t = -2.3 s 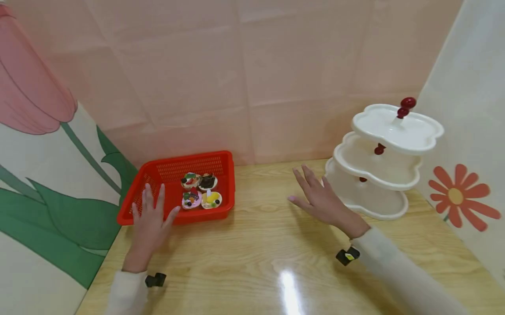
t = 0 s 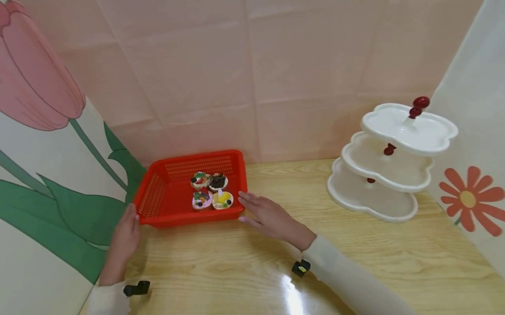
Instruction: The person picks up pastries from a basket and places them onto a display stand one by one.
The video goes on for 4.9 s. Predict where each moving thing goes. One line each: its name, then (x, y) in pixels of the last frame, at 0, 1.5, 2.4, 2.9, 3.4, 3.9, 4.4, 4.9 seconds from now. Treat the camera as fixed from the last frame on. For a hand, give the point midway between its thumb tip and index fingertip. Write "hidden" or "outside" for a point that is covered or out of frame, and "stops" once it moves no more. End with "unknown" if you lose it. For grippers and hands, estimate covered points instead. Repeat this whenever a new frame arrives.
red plastic basket: (192, 188) (232, 197) stops
chocolate-topped cupcake: (218, 182) (218, 182) (218, 182) (218, 182) (218, 182) (218, 182) (218, 182) (254, 191)
left hand: (144, 209) (184, 221) (184, 221) (187, 213) (191, 206) stops
right hand: (248, 210) (296, 223) (296, 222) (297, 216) (283, 190) (271, 184) (269, 189) (266, 192)

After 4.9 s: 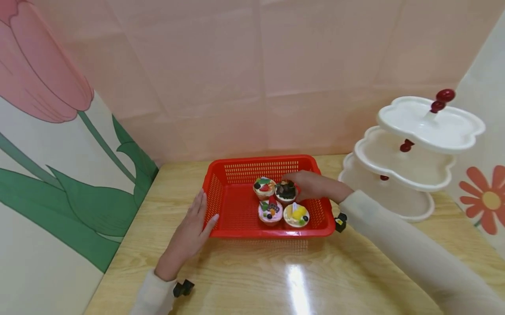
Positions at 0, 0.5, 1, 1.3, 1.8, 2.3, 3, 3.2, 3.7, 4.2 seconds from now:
chocolate-topped cupcake: (286, 192) (286, 193) (285, 188) (287, 184) (293, 179) (310, 174) (346, 156) (355, 151) (377, 139) (395, 121)
right hand: (297, 192) (297, 194) (295, 192) (296, 187) (302, 180) (321, 173) (358, 158) (367, 155) (392, 143) (410, 125)

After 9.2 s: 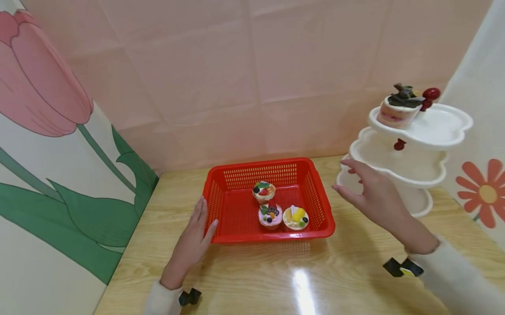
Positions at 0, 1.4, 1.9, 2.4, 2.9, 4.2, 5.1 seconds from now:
yellow fruit-topped cupcake: (296, 218) (296, 218) (296, 218) (296, 218) (295, 215) (306, 196) (351, 177)
right hand: (348, 177) (306, 211) (303, 219) (307, 222) (304, 218) (316, 194) (364, 173)

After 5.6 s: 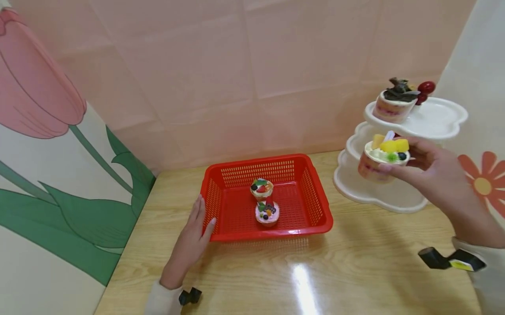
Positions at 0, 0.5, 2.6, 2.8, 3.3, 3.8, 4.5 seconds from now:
yellow fruit-topped cupcake: (384, 157) (414, 138) (435, 113) stops
right hand: (396, 156) (427, 134) (450, 110) (449, 110) (474, 108) (446, 129) (343, 173)

